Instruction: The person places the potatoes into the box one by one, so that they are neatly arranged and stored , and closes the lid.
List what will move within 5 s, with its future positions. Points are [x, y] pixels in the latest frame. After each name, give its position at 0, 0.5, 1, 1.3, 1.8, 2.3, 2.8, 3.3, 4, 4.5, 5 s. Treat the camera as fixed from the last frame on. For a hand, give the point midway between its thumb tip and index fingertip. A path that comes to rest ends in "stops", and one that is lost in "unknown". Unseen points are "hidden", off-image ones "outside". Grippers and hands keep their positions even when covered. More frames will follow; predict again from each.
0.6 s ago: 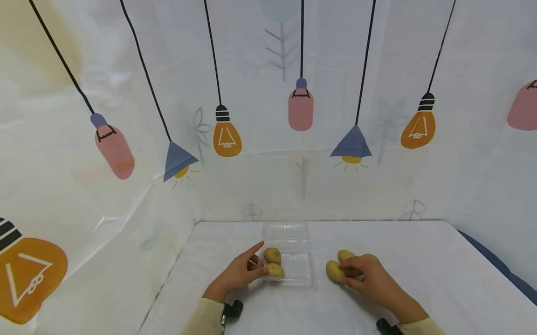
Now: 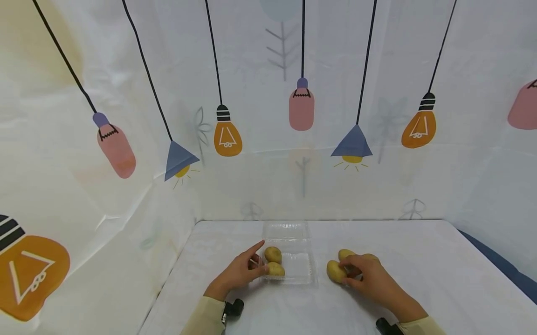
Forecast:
yellow potato: [336, 272] [337, 272] [338, 273] [338, 273] [338, 273] [339, 274] [339, 273] [336, 274] [330, 261] [317, 255] [302, 259]
right hand: [343, 279] [343, 276] [342, 277] [342, 277] [341, 278] [342, 279] [340, 278] [335, 278] [330, 265] [318, 261] [303, 265]

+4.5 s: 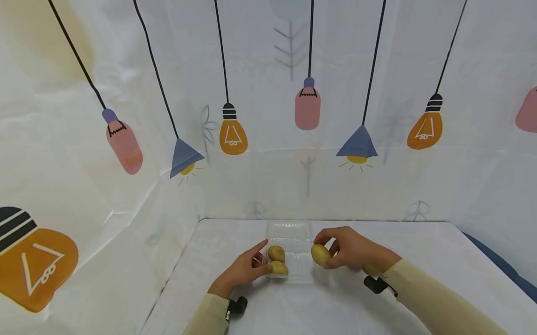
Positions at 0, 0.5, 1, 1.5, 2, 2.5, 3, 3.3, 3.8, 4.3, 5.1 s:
yellow potato: [321, 255] [306, 258] [300, 263] [295, 265] stops
right hand: [322, 260] [307, 264] [300, 269] [296, 271] [296, 273] [296, 272] [297, 272] [297, 274] [298, 274] [298, 273] [306, 270]

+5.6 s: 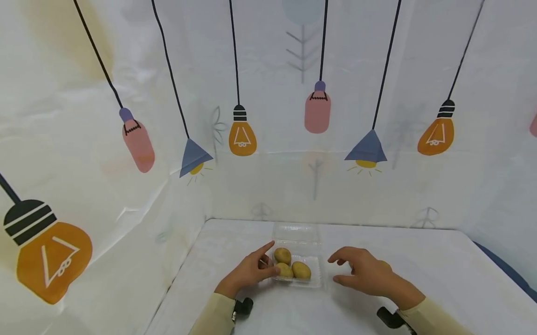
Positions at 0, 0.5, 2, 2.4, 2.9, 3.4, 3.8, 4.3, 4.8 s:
right hand: [333, 274] [353, 276] [375, 272] [382, 273] stops

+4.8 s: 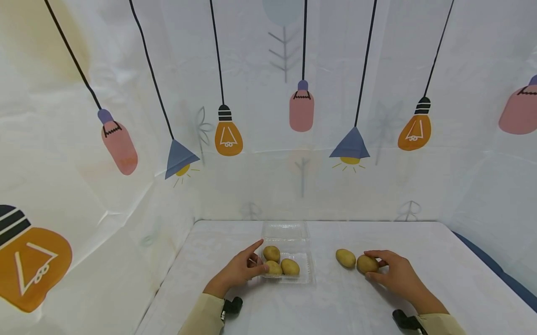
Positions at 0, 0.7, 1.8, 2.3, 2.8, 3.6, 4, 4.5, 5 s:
round brownish potato: [368, 264] [368, 265] [367, 265] [368, 265] [368, 267] [365, 271] [364, 268] [355, 263] [337, 253]
right hand: [369, 269] [369, 270] [368, 270] [369, 269] [368, 271] [365, 275] [363, 272] [354, 267] [337, 260]

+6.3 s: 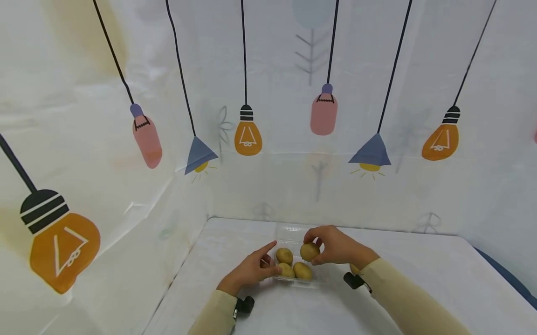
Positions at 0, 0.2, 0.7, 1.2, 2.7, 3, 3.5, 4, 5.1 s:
right hand: [310, 258] [307, 259] [303, 259] [303, 259] [302, 259] [302, 258] [302, 260] [303, 261] [335, 260]

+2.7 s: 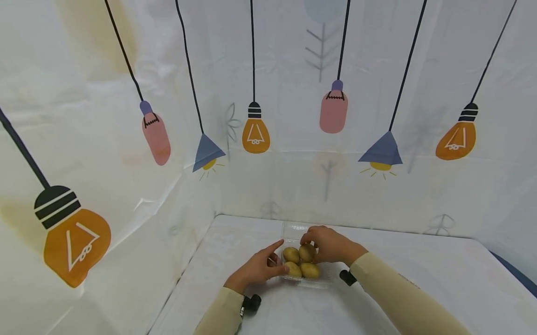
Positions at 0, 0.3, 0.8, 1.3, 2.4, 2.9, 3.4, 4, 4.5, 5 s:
right hand: [309, 259] [309, 258] [309, 260] [310, 261] [343, 261] [363, 265] [369, 268] [371, 271] stops

